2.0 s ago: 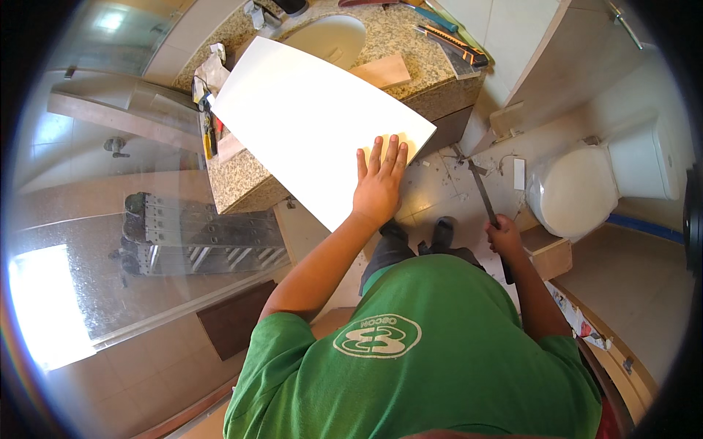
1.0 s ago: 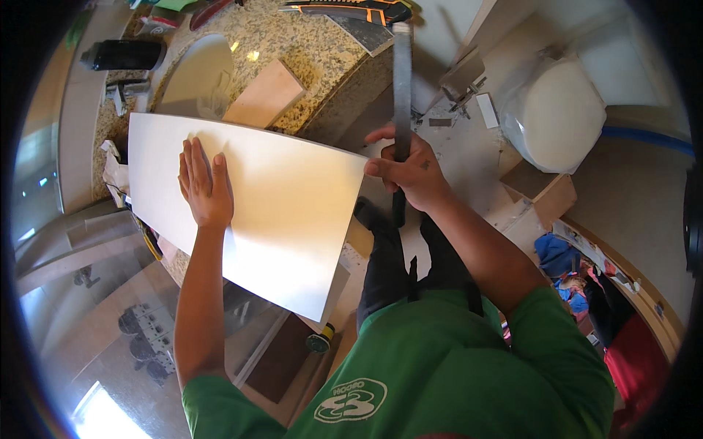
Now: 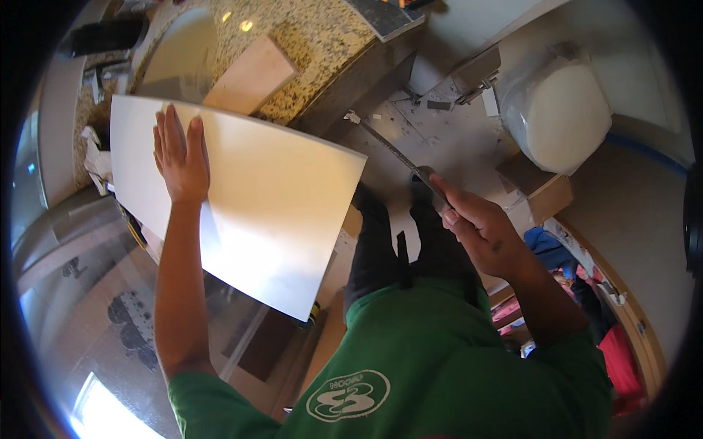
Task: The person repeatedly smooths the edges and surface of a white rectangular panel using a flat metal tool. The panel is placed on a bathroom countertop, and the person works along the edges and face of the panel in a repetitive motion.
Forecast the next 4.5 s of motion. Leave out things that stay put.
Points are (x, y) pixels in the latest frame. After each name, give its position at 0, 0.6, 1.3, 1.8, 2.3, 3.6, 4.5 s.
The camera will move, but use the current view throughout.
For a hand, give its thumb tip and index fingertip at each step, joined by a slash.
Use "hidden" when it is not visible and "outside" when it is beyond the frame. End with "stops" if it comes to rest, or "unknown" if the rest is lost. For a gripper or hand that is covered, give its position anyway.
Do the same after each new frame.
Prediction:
white rectangular panel: (233, 195) (230, 197) (226, 199) (221, 199) (219, 199) hidden hidden
flat metal file with black handle: (415, 170) (406, 173) (392, 144) (384, 146) (406, 176) (367, 157) (364, 154)
right hand: (450, 216)/(434, 178) (442, 209)/(424, 170) (412, 174)/(398, 143) (385, 178)/(369, 154) (426, 215)/(415, 170) (396, 196)/(374, 155) (394, 195)/(371, 154)

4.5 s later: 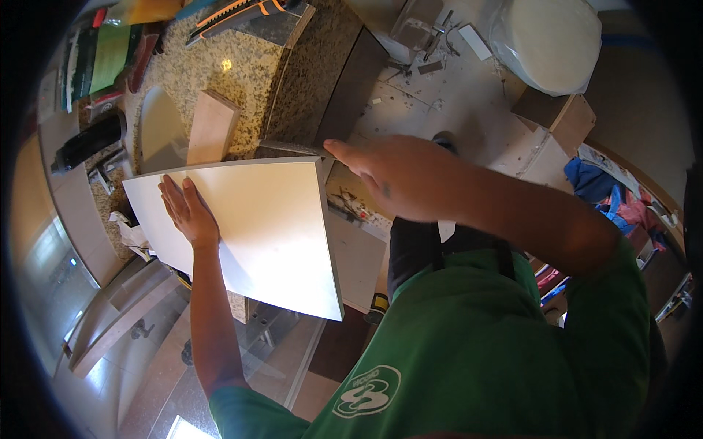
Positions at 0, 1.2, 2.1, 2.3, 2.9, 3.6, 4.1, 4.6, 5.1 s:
white rectangular panel: hidden (234, 231) (233, 234) (233, 235) (232, 235) (231, 235) (236, 234) (253, 223) (255, 221)
flat metal file with black handle: (333, 154) (348, 146) (327, 159) (338, 165) (350, 129) (333, 127) (345, 130) (387, 152) (341, 127)
right hand: (376, 182)/(341, 150) (358, 164)/(350, 143) (373, 178)/(324, 151) (378, 182)/(332, 153) (325, 150)/(335, 157) (315, 155)/(329, 164) (345, 160)/(343, 139) (390, 167)/(395, 157) (345, 143)/(361, 134)

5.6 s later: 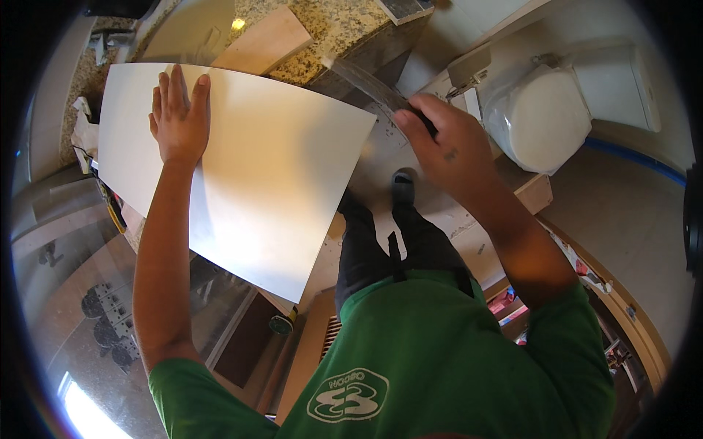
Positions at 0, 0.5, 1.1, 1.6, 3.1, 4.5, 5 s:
white rectangular panel: hidden hidden hidden (227, 165) (229, 152) (225, 146) (230, 146)
flat metal file with black handle: (402, 108) (400, 103) (422, 107) (400, 126) (419, 124) (400, 158) (352, 229)
right hand: (404, 119)/(412, 122) (386, 111)/(392, 111) (400, 114)/(413, 122) (407, 145)/(393, 105) (410, 134)/(413, 99) (375, 159)/(385, 110) (348, 229)/(343, 187)

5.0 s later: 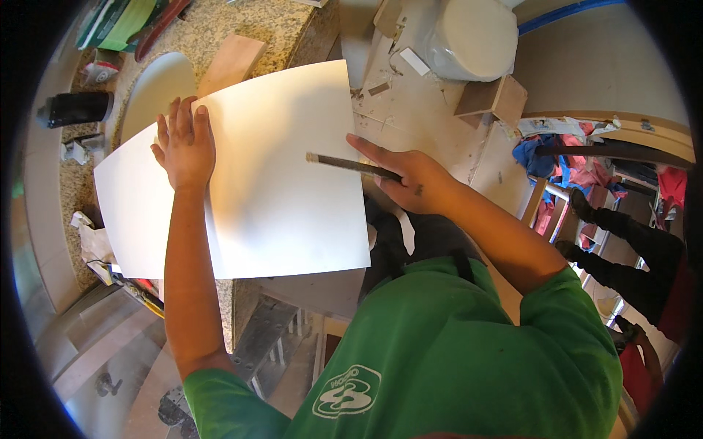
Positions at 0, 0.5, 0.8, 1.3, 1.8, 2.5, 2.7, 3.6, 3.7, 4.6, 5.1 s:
white rectangular panel: (236, 181) (234, 178) (234, 185) (226, 185) (226, 183) (224, 186) (215, 185) stops
flat metal file with black handle: (379, 171) (389, 167) (385, 167) (387, 165) (486, 197) (506, 221) (493, 201) (527, 242) (526, 241) (520, 181) hidden
left hand: (201, 110)/(191, 99) (285, 124)/(260, 80) (357, 87)/(339, 43) (372, 296)/(377, 257) (347, 113)/(329, 53) (352, 157)/(343, 106) (363, 265)/(367, 225) (451, 198)/(477, 153) (453, 191)/(474, 143) (447, 178)/(436, 172) (383, 209)/(384, 204)
right hand: (376, 176)/(351, 138) (369, 148)/(352, 153) (372, 131)/(348, 146) (368, 126)/(348, 145) (485, 147)/(471, 151) (510, 187)/(502, 192) (484, 167)/(482, 169) (518, 249)/(514, 249) (514, 244)/(511, 245) (508, 183)/(514, 185) (520, 182)/(522, 180)

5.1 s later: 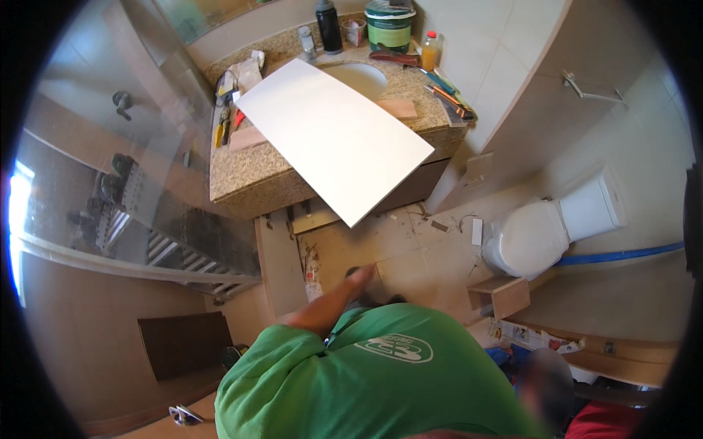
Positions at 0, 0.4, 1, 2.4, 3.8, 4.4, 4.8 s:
white rectangular panel: (332, 132) (332, 132) (332, 132) (332, 132) (332, 132) (335, 140) (345, 148)
flat metal file with black handle: hidden hidden hidden hidden hidden (449, 294) (399, 250)
left hand: (371, 265)/(372, 270) (355, 300)/(355, 305) (407, 254)/(409, 233) (353, 226)/(341, 200) (322, 215)/(313, 207) (321, 190)/(329, 192) (317, 167)/(321, 174)
right hand: (468, 353)/(470, 355) (478, 343)/(482, 349) (478, 345)/(483, 351) (474, 349)/(479, 357) (467, 352)/(472, 361) (442, 300)/(453, 304) (397, 255)/(407, 257)

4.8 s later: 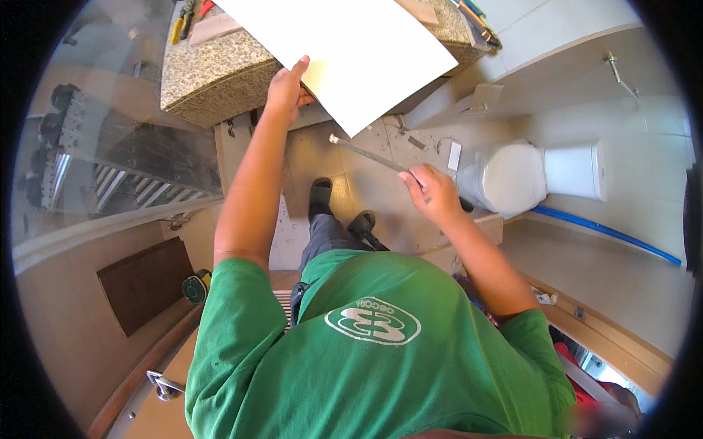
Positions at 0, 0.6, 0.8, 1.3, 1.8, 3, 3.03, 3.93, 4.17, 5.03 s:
white rectangular panel: (343, 42) (355, 69) (354, 71) (354, 71) (350, 67) (350, 62) (351, 61) (355, 47) stops
flat metal file with black handle: (404, 171) (395, 158) (399, 161) (384, 164) (380, 161) (395, 161) (392, 160) (426, 220) (429, 220) (435, 228)
left hand: (306, 59)/(308, 69) (309, 63)/(318, 65) (308, 63)/(318, 66) (312, 62)/(318, 66) (309, 64)/(322, 69) (308, 67)/(322, 74) (308, 67)/(322, 74) (349, 148)/(342, 147) (351, 145)/(344, 147) (342, 146)/(349, 145)
right hand: (402, 177)/(413, 180) (392, 163)/(411, 168) (395, 166)/(414, 171) (380, 167)/(401, 172) (375, 164)/(397, 171) (383, 163)/(404, 174) (379, 162)/(401, 171) (426, 222)/(441, 236) (429, 223)/(446, 237) (434, 229)/(447, 244)

